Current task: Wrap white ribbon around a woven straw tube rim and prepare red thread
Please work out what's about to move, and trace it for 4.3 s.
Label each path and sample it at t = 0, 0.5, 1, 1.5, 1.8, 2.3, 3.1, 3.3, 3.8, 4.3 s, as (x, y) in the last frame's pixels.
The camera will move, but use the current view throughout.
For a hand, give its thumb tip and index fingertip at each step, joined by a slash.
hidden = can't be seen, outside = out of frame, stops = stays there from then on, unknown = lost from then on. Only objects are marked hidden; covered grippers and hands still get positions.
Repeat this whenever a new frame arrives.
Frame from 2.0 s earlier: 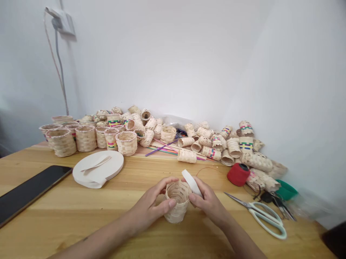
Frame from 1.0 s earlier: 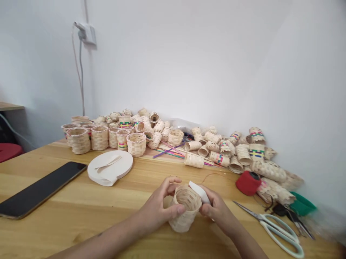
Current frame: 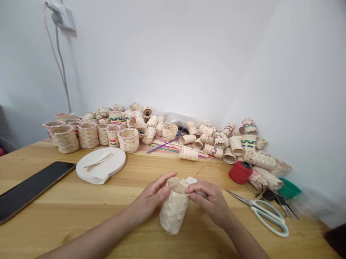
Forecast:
woven straw tube basket: (174, 206) (174, 204) (173, 204) (172, 193) (172, 189) (178, 190) (179, 195) (177, 192) (174, 187) (174, 195)
white ribbon strip: (196, 186) (193, 185) (192, 182) (193, 181) (194, 180) (191, 181) (190, 189) (189, 182) (193, 172) (210, 173)
left hand: (172, 188)/(177, 174) (177, 195)/(179, 174) (173, 201)/(174, 170) (177, 198)/(173, 172) (171, 200)/(177, 177) (180, 207)/(179, 178) (180, 213)/(179, 181) (179, 205)/(177, 177) (170, 182)/(177, 172) (175, 190)/(177, 176)
right hand: (188, 194)/(184, 196) (187, 199)/(184, 205) (187, 196)/(185, 199) unknown

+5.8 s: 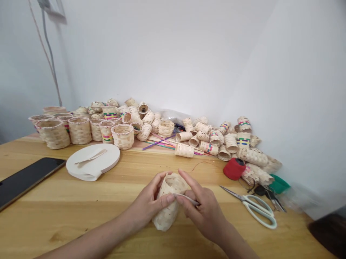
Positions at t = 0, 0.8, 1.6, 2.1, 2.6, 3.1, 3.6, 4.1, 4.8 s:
woven straw tube basket: (169, 201) (165, 194) (175, 206) (175, 212) (174, 208) (170, 206) (161, 190) (160, 174) (164, 175)
white ribbon strip: (184, 197) (175, 183) (190, 190) (189, 182) (191, 188) (176, 171) (153, 184) (160, 176) (154, 174)
left hand: (175, 195)/(174, 175) (165, 181)/(167, 165) (172, 224)/(177, 188) (171, 224)/(184, 193) (169, 222)/(181, 192) (168, 219)/(176, 192) (164, 197)/(166, 176) (158, 183)/(160, 164) (156, 184)/(161, 160)
right hand: (179, 196)/(176, 171) (190, 183)/(185, 179) (193, 176)/(187, 178) (193, 181)/(185, 179) (191, 176)/(187, 174) (181, 178)/(176, 159) (162, 186)/(151, 183) (163, 201)/(154, 199) (150, 189)/(143, 198)

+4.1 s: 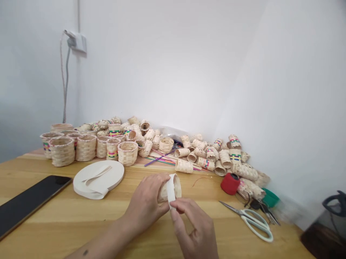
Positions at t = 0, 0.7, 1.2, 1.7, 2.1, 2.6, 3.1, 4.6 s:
woven straw tube basket: (169, 189) (173, 189) (175, 203) (172, 197) (167, 191) (165, 188) (175, 191) (171, 194)
white ribbon strip: (171, 190) (166, 188) (179, 177) (178, 173) (168, 173) (165, 187) (163, 189) (170, 196)
left hand: (167, 197)/(170, 179) (165, 199)/(171, 175) (173, 213)/(180, 190) (173, 208)/(177, 187) (168, 197)/(170, 181) (159, 196)/(165, 176) (163, 199)/(174, 181) (169, 203)/(171, 186)
right hand: (177, 211)/(169, 209) (165, 201)/(159, 210) (174, 159)/(176, 165) (175, 157)/(177, 162) (169, 171)/(170, 178) (164, 198)/(161, 206) (160, 199)/(155, 207) (176, 210)/(173, 218)

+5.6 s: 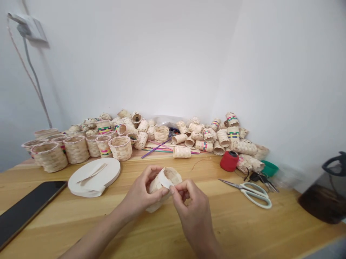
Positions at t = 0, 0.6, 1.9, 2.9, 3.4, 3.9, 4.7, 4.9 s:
woven straw tube basket: (163, 189) (163, 188) (166, 172) (158, 179) (156, 172) (155, 169) (157, 172) (158, 174)
white ribbon strip: (165, 181) (165, 177) (168, 184) (156, 168) (160, 171) (161, 173) stops
red thread with needle: (200, 161) (200, 161) (200, 161) (192, 162) (185, 164) stops
left hand: (168, 189)/(164, 172) (168, 186)/(163, 171) (165, 184)/(170, 186) (153, 169)/(153, 173) (157, 173)/(158, 178) (157, 175)/(160, 177) stops
right hand: (175, 187)/(175, 195) (175, 183)/(175, 190) (170, 183)/(170, 183) (186, 169)/(186, 172) (169, 178)/(164, 181) stops

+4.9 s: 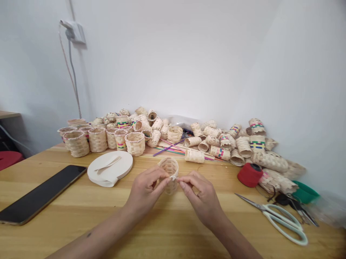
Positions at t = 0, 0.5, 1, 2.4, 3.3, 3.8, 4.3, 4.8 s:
woven straw tube basket: (169, 176) (168, 176) (170, 177) (167, 169) (177, 186) (180, 203) stops
white ribbon strip: (174, 176) (174, 176) (175, 177) (178, 179) (191, 193) (188, 206) (186, 203) (184, 200)
red thread with needle: (201, 170) (201, 170) (201, 170) (183, 180) (195, 179) (200, 191) (196, 182) (197, 185)
left hand: (170, 178)/(172, 182) (170, 178)/(171, 182) (171, 179)/(172, 184) (173, 186)/(176, 187) (184, 200)/(180, 203) (183, 205)/(183, 213) (182, 200)/(180, 208) (180, 196)/(177, 204)
right hand: (181, 183)/(176, 184) (182, 184)/(176, 186) (181, 183)/(176, 185) (179, 184)/(181, 179) (193, 172)/(193, 179) (206, 164)/(205, 168) (205, 166)/(203, 158) (207, 165)/(205, 161)

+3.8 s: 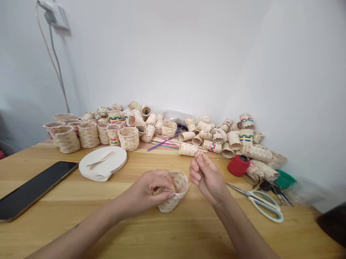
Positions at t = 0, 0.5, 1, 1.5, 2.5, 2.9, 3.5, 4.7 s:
woven straw tube basket: (172, 191) (171, 193) (171, 193) (167, 185) (169, 202) (169, 210) (168, 210) (166, 179)
white ribbon strip: (180, 194) (177, 191) (176, 189) (168, 174) (174, 187) (175, 193) (173, 196) (162, 164)
red thread with needle: (190, 180) (187, 172) (188, 175) (178, 180) (187, 169) (198, 169) (199, 170) (179, 168)
left hand: (175, 193)/(175, 200) (174, 189)/(172, 196) (172, 186)/(169, 193) (164, 174)/(163, 178) (169, 186)/(168, 190) (169, 193)/(169, 197) (163, 194)/(165, 196) (160, 163)/(161, 162)
right hand: (197, 155)/(196, 159) (196, 157)/(195, 150) (198, 156)/(197, 153) (199, 155)/(199, 153) (202, 152)/(206, 154) (217, 149)/(222, 152) (224, 148)/(228, 151) (188, 160)/(189, 160)

